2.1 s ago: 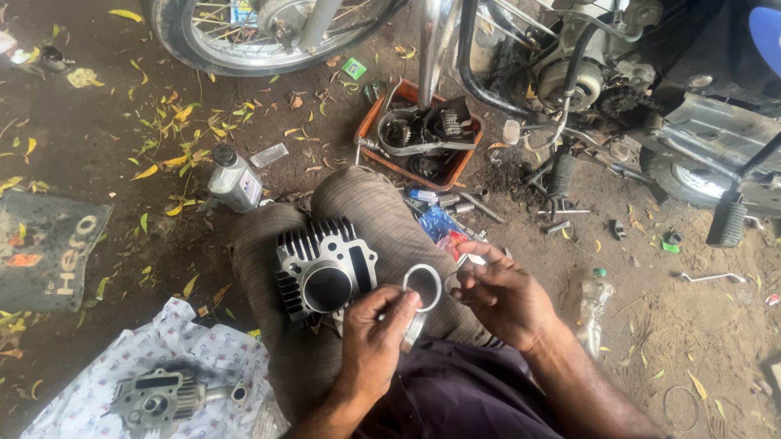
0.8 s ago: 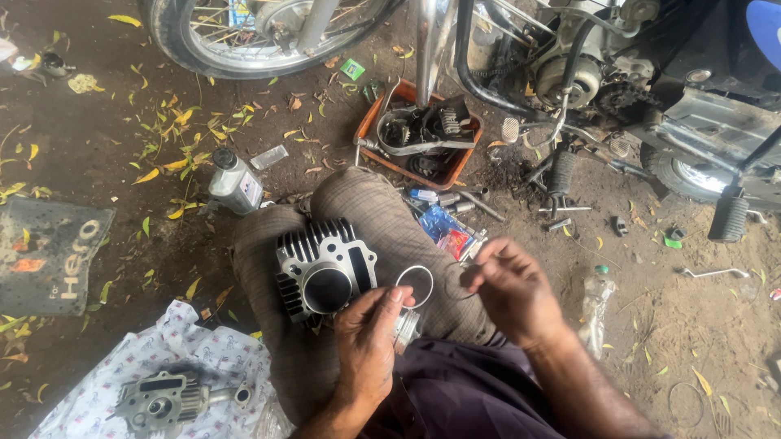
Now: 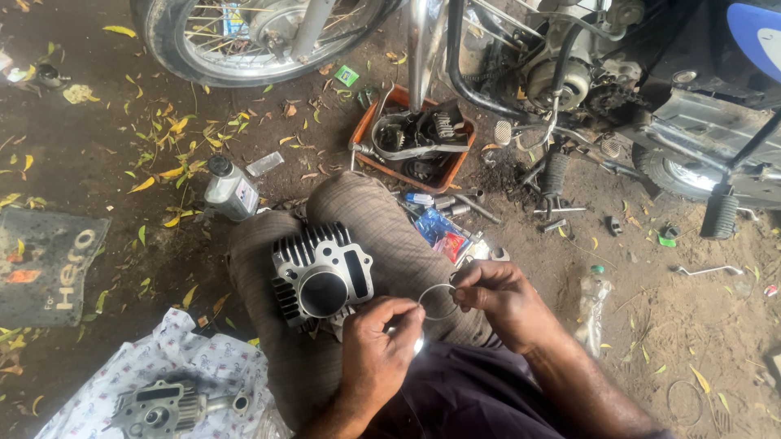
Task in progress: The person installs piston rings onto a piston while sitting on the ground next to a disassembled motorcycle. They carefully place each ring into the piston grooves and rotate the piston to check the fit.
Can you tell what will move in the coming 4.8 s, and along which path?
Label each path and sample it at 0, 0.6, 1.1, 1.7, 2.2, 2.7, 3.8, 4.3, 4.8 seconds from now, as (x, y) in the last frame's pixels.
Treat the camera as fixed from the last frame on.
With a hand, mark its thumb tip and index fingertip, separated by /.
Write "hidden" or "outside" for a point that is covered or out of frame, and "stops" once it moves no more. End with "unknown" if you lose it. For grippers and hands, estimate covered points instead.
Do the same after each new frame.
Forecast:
silver piston: (412, 343) (411, 345) (414, 351) (418, 360) hidden hidden hidden (404, 351) (403, 347)
bright silver piston ring: (438, 302) (436, 308) (454, 326) (444, 337) (444, 337) (445, 341) (448, 328) (430, 311) (427, 303)
thin steel piston ring: hidden hidden hidden hidden hidden hidden hidden (455, 289) (468, 298)
thin steel piston ring: hidden hidden (463, 286) (459, 304) (458, 302) (457, 306) hidden hidden hidden
left hand: (421, 313)/(420, 309) (418, 312)/(421, 315) (423, 319)/(427, 321) (435, 328)/(428, 330) (433, 326)/(428, 323) (437, 333)/(433, 326) (435, 327)/(429, 326) (413, 313)/(413, 324) (406, 305)/(410, 308)
right hand: (459, 296)/(459, 294) (456, 307)/(456, 303) (473, 312)/(472, 311) (462, 334)/(459, 330) (465, 337)/(457, 331) (472, 343)/(463, 342) (468, 318)/(468, 319) (472, 281)/(468, 283) (457, 287)/(458, 295)

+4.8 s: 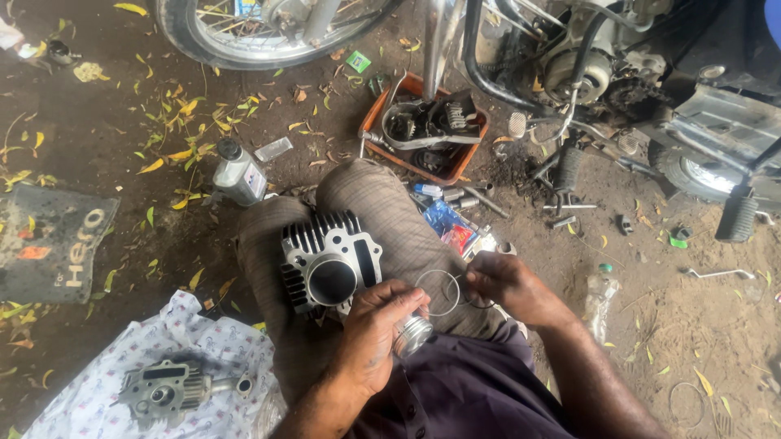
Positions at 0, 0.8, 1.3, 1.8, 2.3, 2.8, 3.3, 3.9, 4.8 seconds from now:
silver piston: (411, 335) (402, 349) (381, 377) (388, 359) (396, 350) stops
bright silver piston ring: (437, 293) (430, 308) (411, 335) (413, 315) (419, 308) (417, 306) (427, 307) (418, 298) (417, 305)
thin steel piston ring: (477, 290) (451, 273) (433, 262) (420, 268) (421, 260) stops
left hand: (416, 294)/(420, 298) (409, 312)/(414, 316) (390, 340)/(394, 346) (395, 318)/(397, 320) (403, 312)/(411, 314) (393, 311)/(401, 315) (402, 312)/(414, 316) (403, 307)/(411, 314) (398, 303)/(406, 312)
right hand: (466, 278)/(466, 287) (476, 287)/(458, 269) (436, 259)/(428, 224) (422, 263)/(405, 240) (447, 303)/(441, 297) (447, 303)/(438, 286) (439, 302)/(433, 300) (445, 305)/(438, 284) (441, 298)/(435, 288)

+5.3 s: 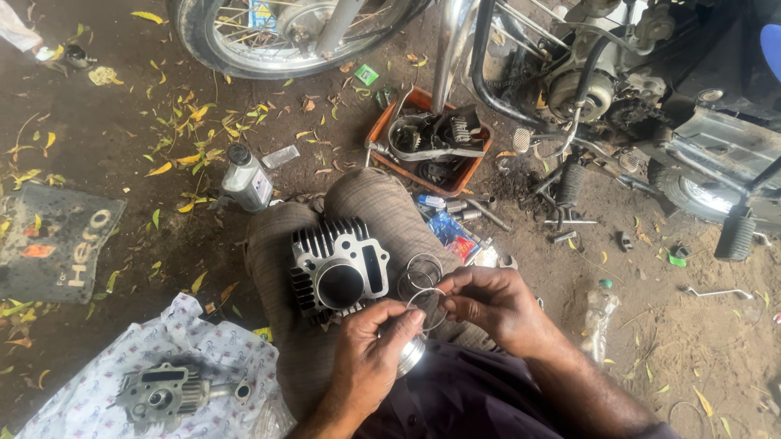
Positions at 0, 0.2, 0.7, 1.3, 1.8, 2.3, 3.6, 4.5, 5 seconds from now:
silver piston: (410, 354) (407, 352) (400, 359) (415, 352) (425, 319) (433, 293) (412, 289) (422, 275) (425, 277)
bright silver piston ring: (427, 310) (426, 307) (436, 322) hidden hidden hidden (474, 258) (467, 277) (463, 289)
left hand: (417, 319)/(424, 329) (411, 310)/(424, 313) (406, 307)/(421, 323) (429, 341)/(435, 313) (452, 235)/(452, 230) (435, 264)/(436, 257) (393, 279)/(410, 257) (396, 255)/(419, 256) (421, 293)/(429, 250)
right hand: (451, 308)/(440, 293) (449, 296)/(440, 290) (441, 302)/(429, 288) (447, 297)/(444, 291) (452, 275)/(444, 268) (482, 255)/(475, 246) (494, 260)/(494, 254) (478, 279)/(470, 277) (451, 276)/(450, 270)

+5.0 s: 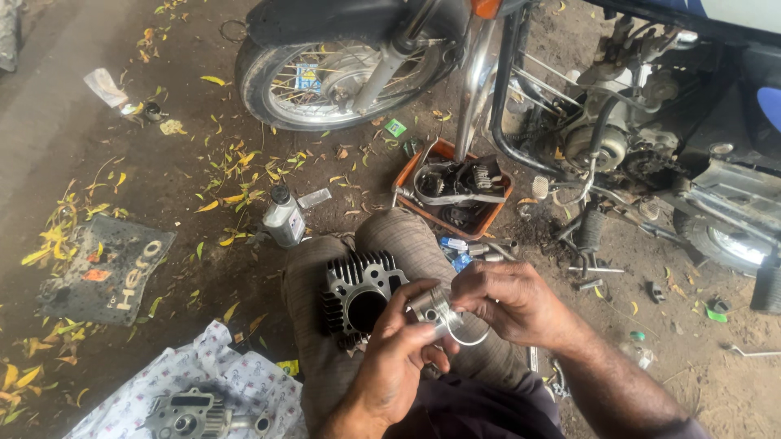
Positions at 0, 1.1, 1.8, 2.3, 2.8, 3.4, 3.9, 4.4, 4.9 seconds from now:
silver piston: (432, 311) (423, 308) (417, 303) (419, 308) (423, 317) (424, 320) (422, 321) (426, 312) (431, 316)
bright silver piston ring: (467, 323) (438, 307) (431, 296) (438, 307) (436, 311) (438, 314) (436, 310) stops
left hand: (428, 324)/(437, 287) (412, 308)/(422, 288) (419, 311)/(421, 283) (431, 325)/(424, 290) (442, 337)/(432, 296) (438, 339)/(416, 283) (431, 334)/(421, 297) (424, 320)/(430, 295) (404, 305)/(441, 315)
right hand: (457, 311)/(456, 304) (449, 333)/(446, 318) (444, 332)/(448, 321) (459, 322)/(457, 312) (455, 325)/(461, 319) (458, 321)/(462, 318) (451, 335)/(453, 322) (452, 331)/(460, 312) (456, 325)/(463, 312)

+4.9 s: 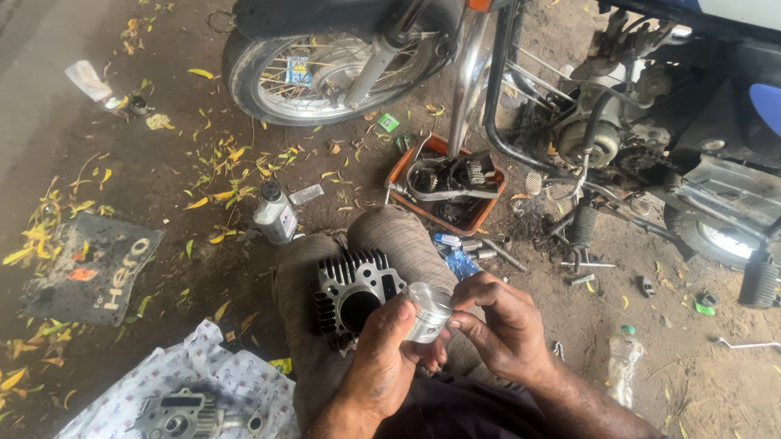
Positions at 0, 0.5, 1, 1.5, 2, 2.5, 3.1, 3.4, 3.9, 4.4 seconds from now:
silver piston: (426, 313) (425, 313) (423, 311) (422, 314) (423, 315) (412, 309) stops
left hand: (399, 302)/(436, 313) (402, 300)/(432, 312) (426, 311)/(432, 300) (421, 314)/(426, 298) (422, 317)/(431, 300) (423, 317)/(420, 298) (420, 316)/(411, 289) (417, 317)/(411, 293) (416, 314)/(413, 294) (411, 309)/(406, 289)

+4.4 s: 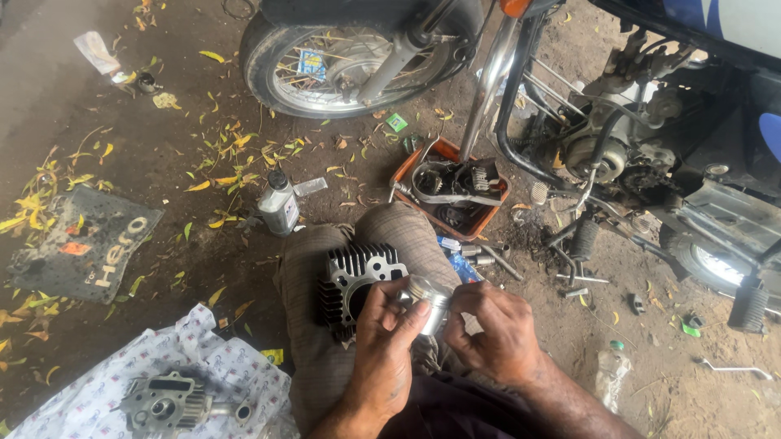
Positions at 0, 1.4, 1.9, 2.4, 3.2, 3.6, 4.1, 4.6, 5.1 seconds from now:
silver piston: (425, 306) (427, 309) (406, 315) (396, 324) (417, 315) (414, 317) (413, 318) (419, 326) (426, 331)
bright silver piston ring: (428, 295) (430, 298) (410, 310) (399, 314) hidden hidden hidden hidden hidden
thin steel piston ring: hidden hidden (453, 295) (439, 303) (430, 300) (428, 307) (428, 308) (431, 314) (439, 320)
left hand: (421, 306)/(416, 285) (427, 310)/(422, 287) (399, 325)/(394, 290) (393, 326)/(388, 295) (409, 312)/(412, 280) (418, 315)/(417, 289) (423, 320)/(422, 291) (427, 326)/(426, 298) (442, 341)/(426, 306)
right hand: (450, 316)/(456, 306) (447, 316)/(455, 304) (511, 271)/(508, 260) (439, 315)/(442, 308) (449, 331)/(442, 317) (443, 329)/(448, 318) (447, 330)/(454, 321) (451, 327)/(457, 320) (462, 327)/(464, 321)

